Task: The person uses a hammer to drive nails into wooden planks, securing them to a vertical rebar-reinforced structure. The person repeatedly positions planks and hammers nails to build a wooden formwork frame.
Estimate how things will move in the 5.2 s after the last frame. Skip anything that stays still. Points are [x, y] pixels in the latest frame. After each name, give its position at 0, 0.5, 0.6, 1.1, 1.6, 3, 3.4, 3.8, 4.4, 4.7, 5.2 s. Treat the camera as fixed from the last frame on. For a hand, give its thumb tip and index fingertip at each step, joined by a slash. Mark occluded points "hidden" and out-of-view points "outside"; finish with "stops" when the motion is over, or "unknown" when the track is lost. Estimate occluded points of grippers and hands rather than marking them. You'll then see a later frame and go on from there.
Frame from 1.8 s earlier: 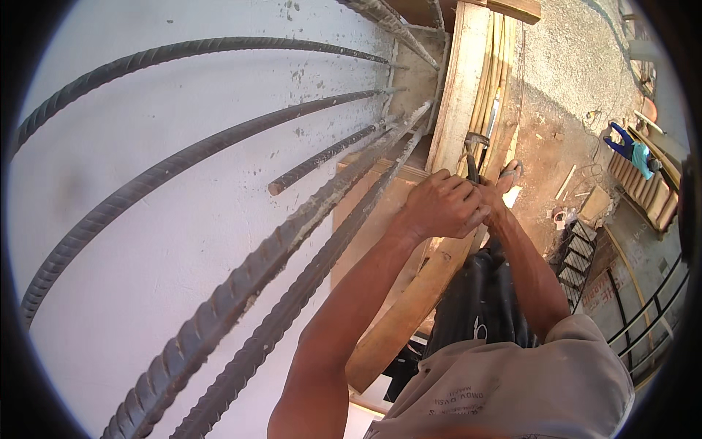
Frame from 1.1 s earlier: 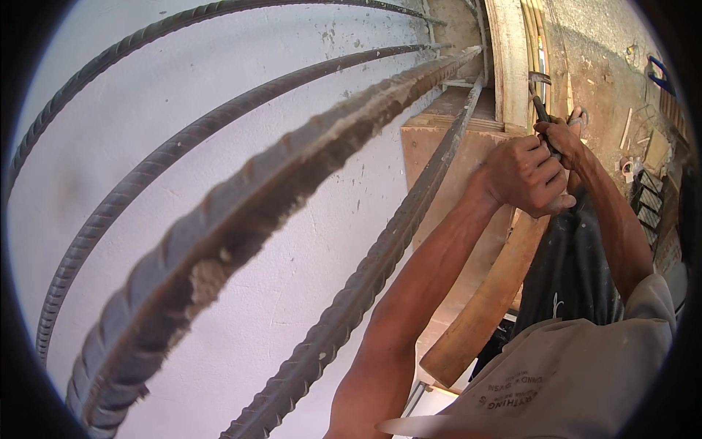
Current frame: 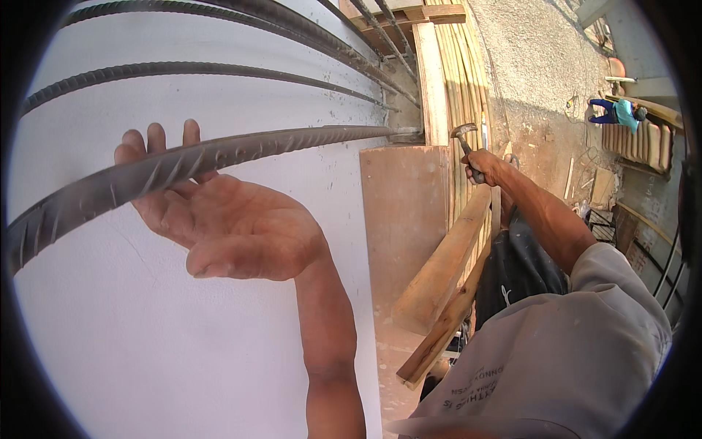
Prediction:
claw hammer with dark grip: [467, 150] [482, 142] [486, 146] [508, 162] [502, 158] [520, 190] [518, 183] [518, 186] [515, 196] [521, 167] [514, 179]
left hand: [205, 252]/[149, 145] [302, 136]/[335, 70] [308, 124]/[333, 78] unknown
right hand: [463, 159]/[464, 163] [477, 145]/[483, 154] [482, 150]/[485, 157] [509, 169]/[513, 175] [502, 164]/[505, 171] [495, 165]/[498, 174] [502, 166]/[504, 171] [497, 168]/[503, 174] [495, 174]/[499, 182] [511, 161]/[509, 168] [508, 166]/[506, 178]

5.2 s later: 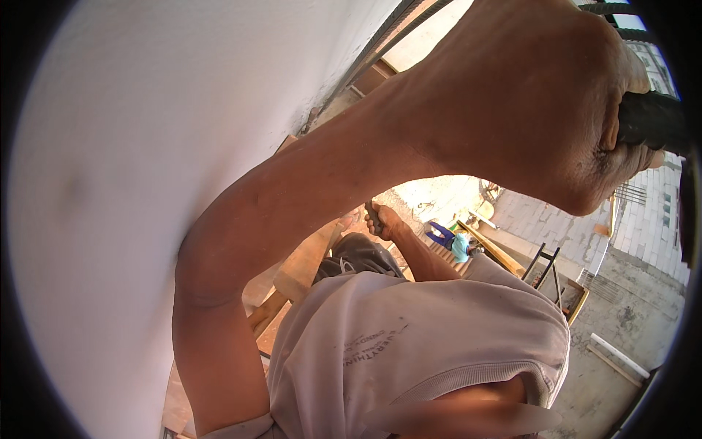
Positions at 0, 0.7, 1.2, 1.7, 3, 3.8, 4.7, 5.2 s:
claw hammer with dark grip: [372, 213] hidden hidden [390, 158] [418, 140] [425, 137] [417, 137] [413, 136]
left hand: [618, 187]/[604, 141] [633, 196]/[612, 158] [629, 181]/[601, 152] [635, 119]/[603, 106] [642, 106]/[595, 119] [646, 110]/[597, 113] [668, 129]/[612, 125] [641, 83]/[587, 89]
right hand: [373, 201]/[367, 208] [346, 187]/[347, 182] [344, 180]/[346, 174] [387, 158]/[383, 156] [417, 138]/[413, 139] [419, 136]/[418, 132] [414, 141]/[410, 144] [414, 135]/[411, 135]

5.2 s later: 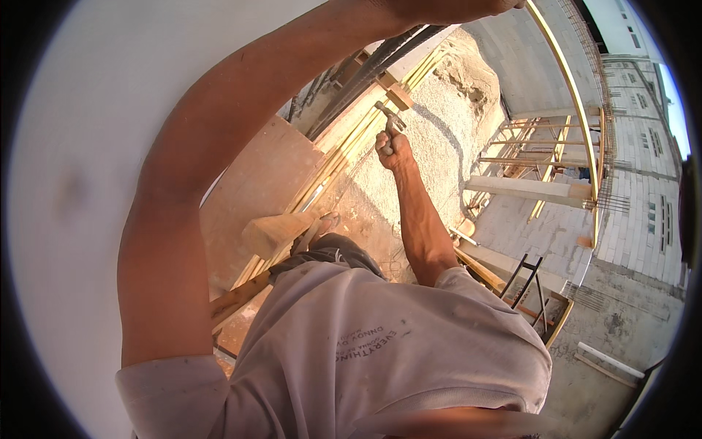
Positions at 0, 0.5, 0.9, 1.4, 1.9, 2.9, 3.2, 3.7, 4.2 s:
claw hammer with dark grip: [391, 128] [391, 132] [389, 131] [389, 132] [384, 135] [368, 194] [350, 196] [369, 116] [374, 130]
left hand: outside/[511, 4] outside/[519, 5] [568, 2]/[516, 11] outside/[528, 5] [586, 6]/[549, 13] outside unknown
right hand: [392, 129]/[388, 127] [386, 134]/[383, 131] [390, 132]/[386, 131] [387, 130]/[383, 129] [385, 135]/[380, 133] [362, 201]/[358, 201] [347, 196]/[342, 199] [364, 118]/[355, 122] [368, 131]/[360, 136]

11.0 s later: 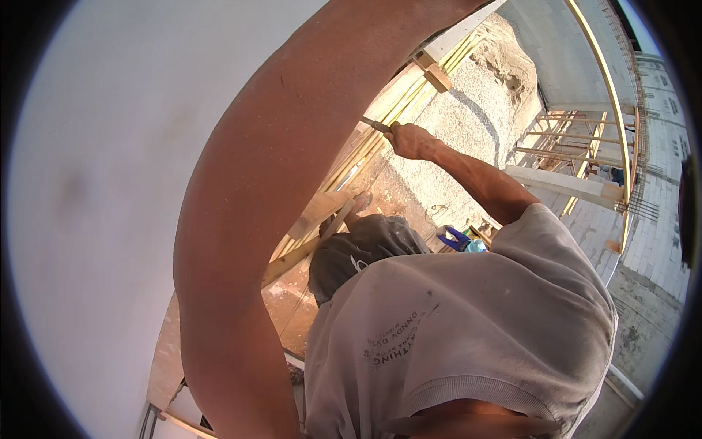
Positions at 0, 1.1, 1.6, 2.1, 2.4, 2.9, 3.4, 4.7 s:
claw hammer with dark grip: [378, 126] [374, 124] [367, 116] [372, 110] [353, 119] [377, 159] [352, 161] [357, 173]
right hand: [386, 134]/[398, 135] [381, 134]/[391, 135] [378, 126]/[390, 128] [382, 122]/[392, 116] [368, 131]/[372, 127] [381, 166]/[367, 177] [355, 164]/[348, 179] [352, 173]/[349, 177]

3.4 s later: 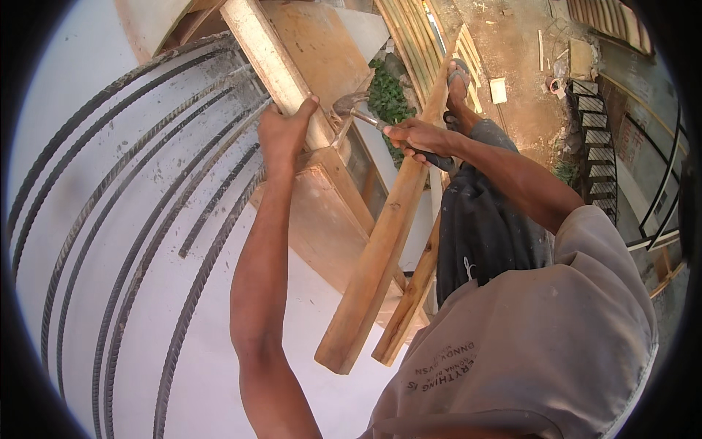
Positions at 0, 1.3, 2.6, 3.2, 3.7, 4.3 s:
claw hammer with dark grip: [382, 126] [408, 109] [359, 63] [320, 44] [396, 77] [381, 84]
left hand: [317, 99]/[295, 110] [312, 103]/[299, 114] [325, 117]/[296, 122] [325, 119]/[297, 123] [293, 116]/[292, 122] [290, 141]/[280, 128]
right hand: [386, 128]/[402, 145] [403, 120]/[407, 122] [370, 65]/[364, 84] [324, 44]/[334, 67] [394, 92]/[398, 93] [379, 99]/[381, 96]

